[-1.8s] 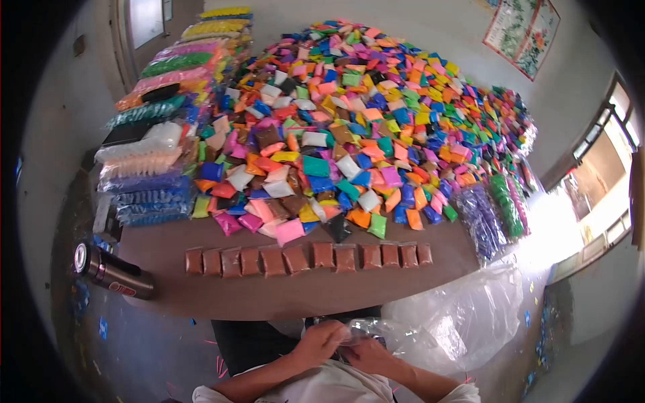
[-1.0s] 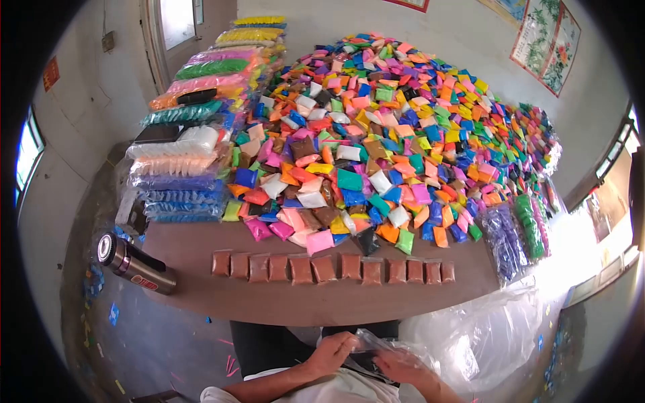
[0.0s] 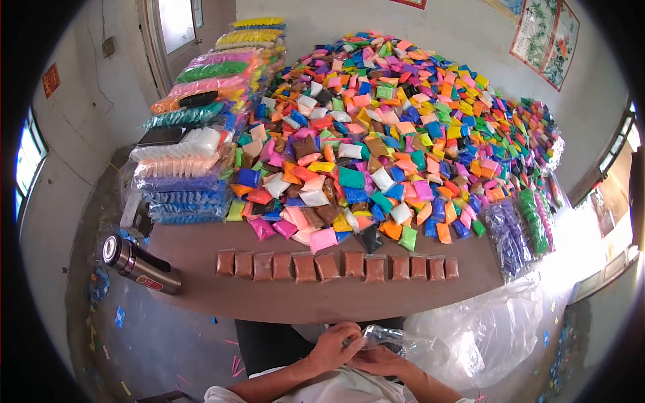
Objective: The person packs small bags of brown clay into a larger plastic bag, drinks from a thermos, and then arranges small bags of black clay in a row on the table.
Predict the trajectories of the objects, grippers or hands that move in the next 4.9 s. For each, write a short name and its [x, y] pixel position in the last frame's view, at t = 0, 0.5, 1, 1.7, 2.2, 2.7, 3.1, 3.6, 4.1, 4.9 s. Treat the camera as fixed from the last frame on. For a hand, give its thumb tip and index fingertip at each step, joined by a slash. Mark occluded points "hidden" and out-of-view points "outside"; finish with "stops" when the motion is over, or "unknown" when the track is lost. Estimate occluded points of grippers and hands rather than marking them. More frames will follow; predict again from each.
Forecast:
large clear plastic bag: [398, 345] [397, 354] [400, 357] [366, 316] [375, 315] [373, 306] [369, 313] [369, 313] [376, 301] [381, 297]
small brown clay bag: [451, 267] [451, 267] [451, 267] [451, 267] [450, 271] [450, 271] [443, 269] [436, 269] [455, 309] [389, 286]
small brown clay bag: [436, 268] [436, 268] [436, 268] [436, 268] [436, 268] [436, 268] [436, 268] [435, 270] [463, 313] [393, 287]
left hand: [362, 340]/[359, 335] [359, 342]/[360, 341] [354, 344]/[357, 343] [306, 314]/[312, 324] [314, 310]/[320, 319] [307, 309]/[317, 318] [306, 312]/[314, 321] [306, 313]/[315, 321] [317, 306]/[325, 317] [343, 309]/[347, 312]
right hand: [349, 361]/[346, 350] [362, 357]/[362, 339] [397, 368]/[400, 361] [460, 263]/[467, 262] [453, 264]/[457, 264] [446, 270]/[453, 269] [444, 262]/[444, 268] [431, 271]/[439, 267] [483, 278]/[491, 269] [393, 286]/[405, 272]

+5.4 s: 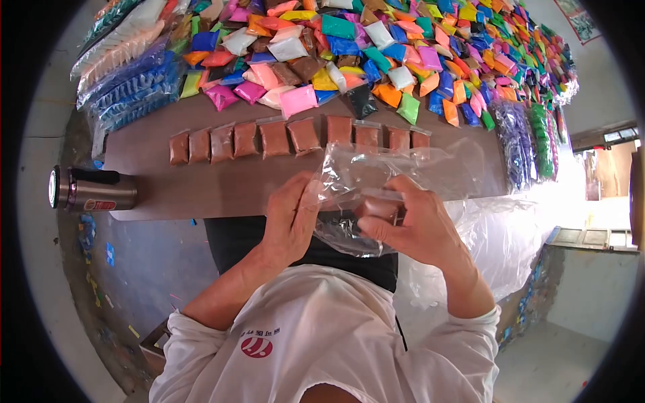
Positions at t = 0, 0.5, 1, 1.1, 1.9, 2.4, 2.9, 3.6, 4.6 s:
large clear plastic bag: [388, 186] [373, 176] [371, 181] [371, 181] [363, 187] [359, 185] [352, 186] [351, 190] [335, 194]
small brown clay bag: [383, 201] [346, 177] [334, 192] [334, 190] [328, 191] [316, 192] [311, 196] [296, 200] [295, 197]
small brown clay bag: [377, 212] [333, 182] [324, 191] [324, 189] [317, 191] [311, 193] [304, 196] [282, 202] [286, 198]
left hand: [319, 185]/[329, 184] [301, 167]/[320, 177] [298, 167]/[317, 184] [295, 166]/[314, 184] [286, 167]/[308, 187] [282, 167]/[304, 186] [277, 174]/[296, 185] [268, 200]/[276, 187] [273, 187]/[274, 179]
right hand: [368, 227]/[387, 198] [334, 193]/[351, 162] [332, 210]/[339, 188] [331, 203]/[342, 182] [312, 215]/[315, 197] [311, 212]/[313, 194] [305, 211]/[314, 201] [300, 205]/[307, 202] [304, 195]/[307, 189]

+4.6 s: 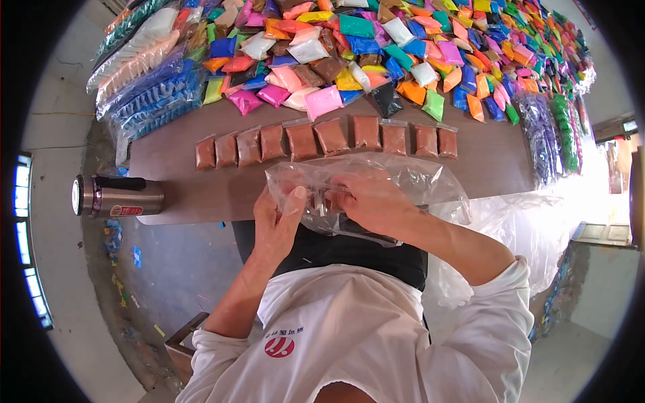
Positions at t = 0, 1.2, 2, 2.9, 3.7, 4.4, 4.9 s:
large clear plastic bag: [365, 194] [363, 201] [365, 202] [375, 191] [373, 195] [376, 200] [377, 205]
small brown clay bag: [447, 142] [447, 142] [430, 141] [397, 216] [371, 190] [365, 196] [361, 196]
small brown clay bag: [425, 140] [425, 140] [423, 147] [375, 229] [355, 194] [351, 194] [348, 196]
left hand: [302, 190]/[303, 182] [313, 203]/[301, 194] [314, 207]/[297, 198] [324, 196]/[311, 192] [326, 202]/[309, 189] stops
right hand: [334, 196]/[336, 190] [461, 153]/[467, 132] [425, 146]/[427, 131] [369, 229]/[393, 194] [359, 211]/[367, 178] [359, 213]/[364, 180] [458, 290]/[430, 263]

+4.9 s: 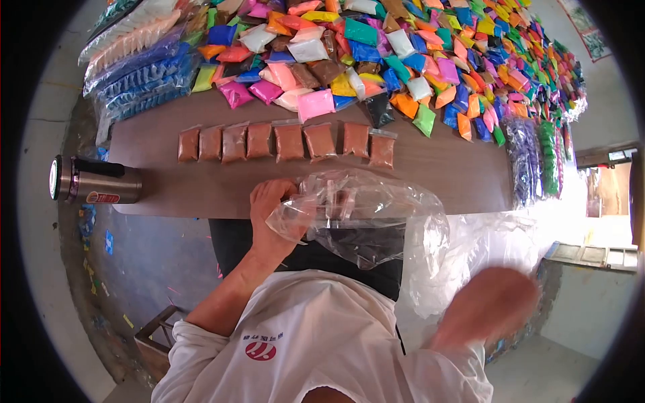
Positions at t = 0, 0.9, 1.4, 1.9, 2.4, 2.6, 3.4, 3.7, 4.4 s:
small brown clay bag: [346, 205] [345, 204] [346, 205] [349, 202] [338, 198] [339, 199] [336, 200] [334, 198] [331, 199]
small brown clay bag: [334, 204] [331, 202] [332, 204] [338, 200] [328, 197] [329, 198] [326, 198] [322, 197] [320, 198]
small brown clay bag: [381, 149] [370, 141] [408, 131] [395, 289] [371, 204] [372, 205] [368, 204] stops
small brown clay bag: [355, 139] [355, 139] [401, 140] [384, 297] [359, 203] [358, 203] [354, 202] stops
small brown clay bag: [319, 141] [319, 141] [319, 141] [319, 141] [319, 141] [319, 141] [319, 141] [319, 141] [294, 143]
right hand: [443, 306]/[418, 279] [372, 148]/[367, 118] [401, 145]/[405, 129] [374, 308]/[378, 265] [366, 213]/[385, 171] [371, 222]/[382, 175] [434, 201]/[416, 184] [331, 148]/[325, 124] [297, 155]/[291, 126]

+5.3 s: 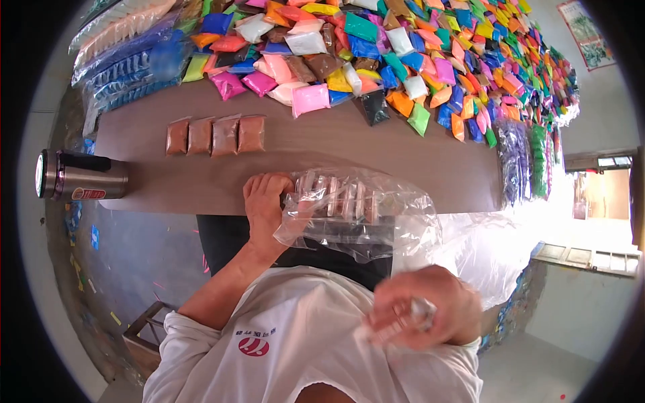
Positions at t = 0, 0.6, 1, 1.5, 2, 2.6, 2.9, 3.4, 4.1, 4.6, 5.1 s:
large clear plastic bag: [358, 212] [369, 201] [374, 204] [372, 204] [362, 202] [349, 203] [341, 208] [350, 207] [373, 208] [369, 206] [369, 206]
small brown clay bag: [403, 314] [402, 201] [399, 198] [395, 194] [395, 198] [394, 198] [393, 198] [392, 198] [394, 195] [383, 193] [383, 193]
small brown clay bag: [389, 324] [390, 199] [386, 195] [382, 193] [384, 196] [383, 196] [382, 196] [380, 196] [380, 193] [369, 192] [369, 192]
small brown clay bag: [251, 133] [251, 133] [251, 133] [251, 133] [251, 133] [251, 134] [229, 135] [457, 184] [437, 214] [423, 205] [420, 198]
small brown clay bag: [225, 136] [225, 136] [225, 136] [225, 136] [225, 136] [225, 136] [225, 140] [431, 208] [427, 217] [412, 201] [406, 195]
right hand: [395, 329]/[390, 296] [388, 209]/[400, 190] [398, 208]/[413, 181] [410, 246]/[411, 219] [300, 118]/[298, 107] [251, 149]/[260, 135] [222, 153]/[232, 129] [421, 257]/[403, 196] [423, 218]/[451, 196] [418, 213]/[438, 190] [423, 214]/[433, 189]

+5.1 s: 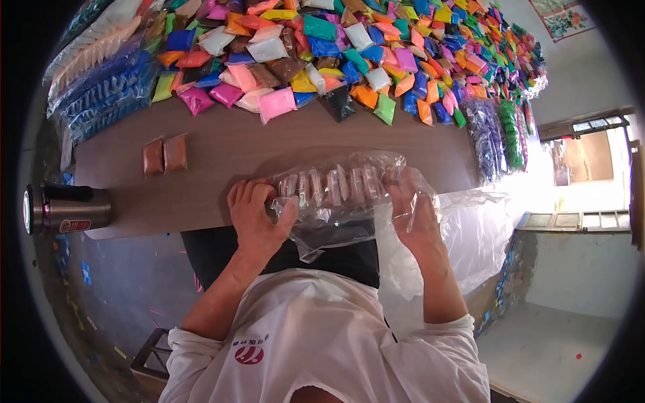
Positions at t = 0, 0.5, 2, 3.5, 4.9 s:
large clear plastic bag: [346, 198] [347, 200] [346, 202] [345, 198] [314, 150]
small brown clay bag: [304, 188] [315, 188] [313, 187] [313, 188] [284, 171]
small brown clay bag: [292, 187] [303, 188] [303, 189] [302, 190] [271, 173]
small brown clay bag: [332, 187] [340, 185] [340, 186] [339, 184] [312, 167]
small brown clay bag: [317, 187] [329, 187] [328, 187] [328, 187] [299, 168]
small brown clay bag: [358, 184] [368, 185] [367, 186] [367, 181] [337, 163]
small brown clay bag: [345, 185] [355, 186] [355, 186] [355, 182] [325, 165]
small brown clay bag: [395, 184] [394, 188] [391, 187] [387, 179] [361, 161]
small brown clay bag: [381, 183] [382, 186] [380, 186] [377, 180] [349, 164]
small brown clay bag: [175, 152] [175, 152] [407, 283] [405, 184] [376, 159]
left hand: [293, 203]/[274, 197] [291, 201]/[275, 196] [292, 203]/[274, 198] [292, 202]/[274, 195] [241, 138]/[238, 166]
right hand: [400, 199]/[407, 173] [496, 172]/[478, 157] [414, 293]/[410, 281] [418, 191]/[418, 178] [376, 134]/[367, 131]

